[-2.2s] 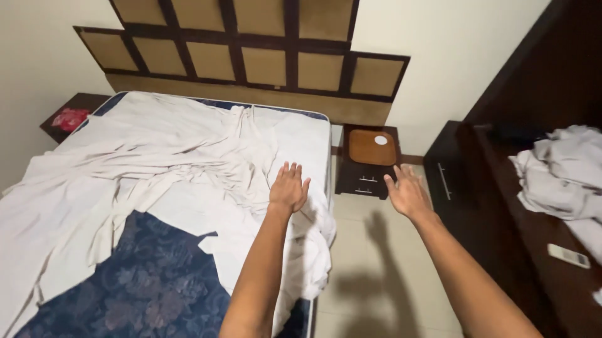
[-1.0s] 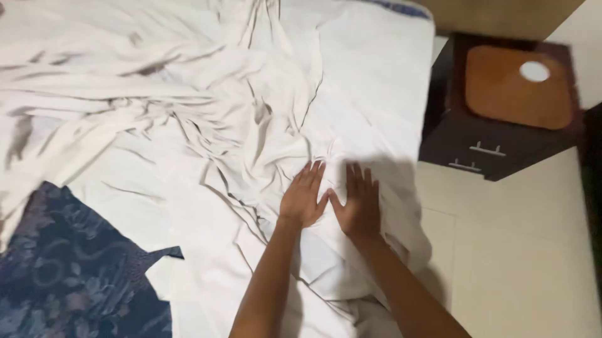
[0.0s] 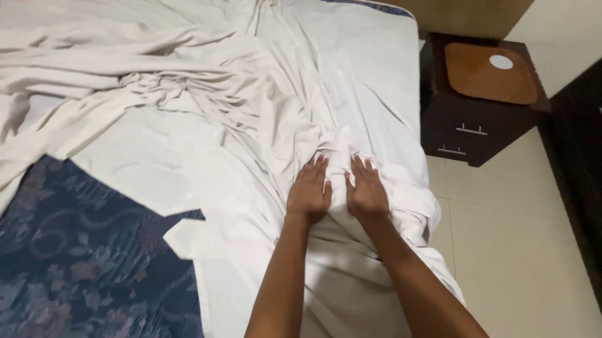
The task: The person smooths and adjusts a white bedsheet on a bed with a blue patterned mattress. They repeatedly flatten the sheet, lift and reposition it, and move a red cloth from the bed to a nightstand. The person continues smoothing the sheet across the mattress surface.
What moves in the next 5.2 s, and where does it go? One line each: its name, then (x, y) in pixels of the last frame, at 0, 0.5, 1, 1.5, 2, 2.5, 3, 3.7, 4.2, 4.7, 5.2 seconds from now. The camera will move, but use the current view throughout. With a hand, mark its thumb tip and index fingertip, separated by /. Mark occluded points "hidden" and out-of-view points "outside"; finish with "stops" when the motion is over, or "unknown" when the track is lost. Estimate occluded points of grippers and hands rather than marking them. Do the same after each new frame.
white bedsheet: (216, 117) (219, 110) (220, 109) (221, 109) (228, 108) (228, 108) (190, 96) stops
left hand: (329, 184)/(325, 160) (328, 191)/(323, 166) (327, 193)/(322, 169) (326, 196)/(321, 171) (331, 196)/(325, 172) (336, 189)/(329, 165) (380, 68)/(366, 42) outside outside outside outside
right hand: (347, 177)/(354, 160) (345, 183)/(353, 164) (343, 185)/(351, 167) (343, 188)/(350, 170) (348, 189)/(354, 170) (352, 181)/(361, 162) (480, 41)/(496, 15) outside outside outside outside

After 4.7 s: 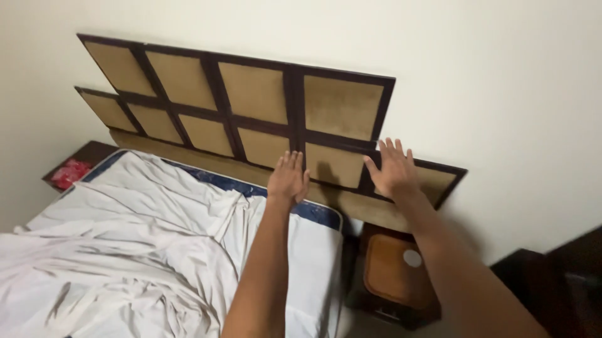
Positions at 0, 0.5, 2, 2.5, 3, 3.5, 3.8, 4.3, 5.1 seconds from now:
white bedsheet: (155, 258) (155, 258) (242, 251) (244, 254) (248, 254) (255, 251) stops
left hand: (307, 166)/(298, 147) (311, 230)/(303, 213) (310, 247)/(304, 232) (310, 246)/(307, 232) (320, 238)/(321, 226) (323, 236)/(320, 221) (313, 239)/(310, 224) (317, 236)/(313, 222) (325, 238)/(324, 224)
right hand: (366, 156)/(384, 137) (346, 206)/(359, 188) (314, 244)/(326, 232) (317, 244)/(324, 232) (331, 237)/(335, 228) (327, 237)/(337, 226) (316, 244)/(322, 232) (336, 239)/(341, 231) (334, 240)/(337, 230)

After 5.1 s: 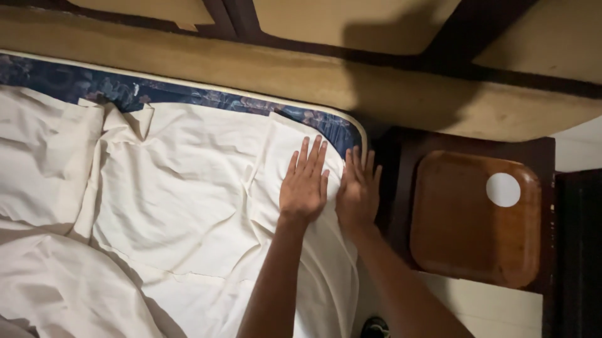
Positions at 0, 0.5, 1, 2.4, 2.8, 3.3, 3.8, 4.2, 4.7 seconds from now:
white bedsheet: (169, 221) (181, 219) (176, 216) (140, 198) (149, 198) (142, 192) (145, 189) (146, 196) (107, 233)
left hand: (327, 172)/(322, 141) (339, 156)/(336, 128) (320, 147)/(314, 117) (238, 136)/(216, 108) (238, 126)/(231, 105) (229, 120)/(220, 95) (226, 106)/(219, 85) (232, 112)/(219, 86) (236, 207)/(228, 181)
right hand: (346, 172)/(351, 149) (371, 141)/(376, 122) (332, 148)/(350, 122) (260, 137)/(281, 115) (274, 130)/(278, 117) (263, 126)/(268, 114) (259, 114)/(263, 102) (257, 116)/(264, 98) (248, 192)/(253, 170)

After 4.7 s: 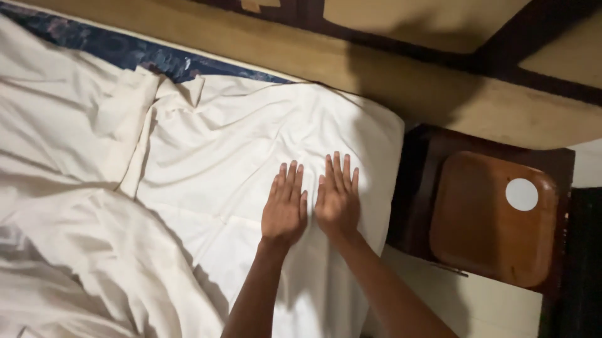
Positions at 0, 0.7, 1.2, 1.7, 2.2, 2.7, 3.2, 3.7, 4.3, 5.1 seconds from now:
white bedsheet: (183, 207) (125, 206) (125, 206) (125, 206) outside outside outside outside outside outside
left hand: (306, 193)/(300, 166) (293, 247)/(284, 206) outside/(217, 313) outside outside outside outside outside outside outside
right hand: (323, 178)/(330, 156) (346, 237)/(361, 209) outside/(325, 318) outside outside outside outside outside outside outside

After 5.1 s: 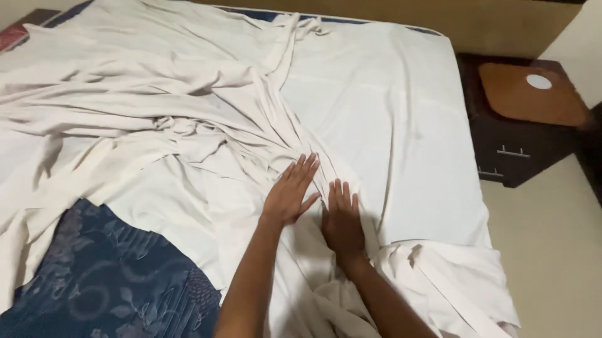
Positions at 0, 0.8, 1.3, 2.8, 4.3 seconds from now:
white bedsheet: (235, 150) (205, 137) (196, 135) (215, 135) (207, 135)
left hand: (318, 199)/(315, 165) (256, 245)/(266, 220) (204, 292)/(211, 267) (255, 193)/(251, 171) (231, 232)/(232, 208)
right hand: (322, 209)/(333, 187) (291, 249)/(289, 224) (239, 289)/(239, 261) (261, 201)/(274, 179) (253, 229)/(257, 208)

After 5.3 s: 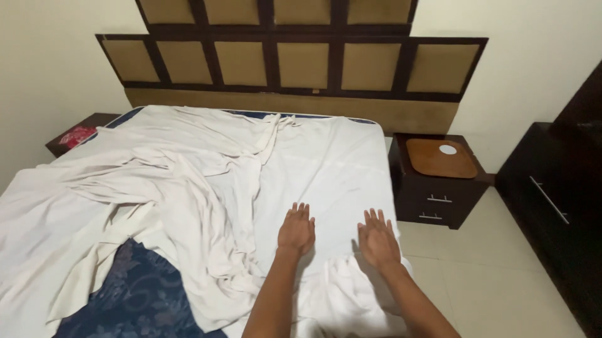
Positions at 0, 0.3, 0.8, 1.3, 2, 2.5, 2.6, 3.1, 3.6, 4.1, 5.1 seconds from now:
left hand: (310, 220)/(304, 206) (354, 218)/(346, 203) (456, 180)/(438, 162) (568, 124)/(527, 104) outside outside outside unknown
right hand: (359, 225)/(366, 211) (420, 215)/(424, 200) (546, 169)/(548, 149) outside outside unknown

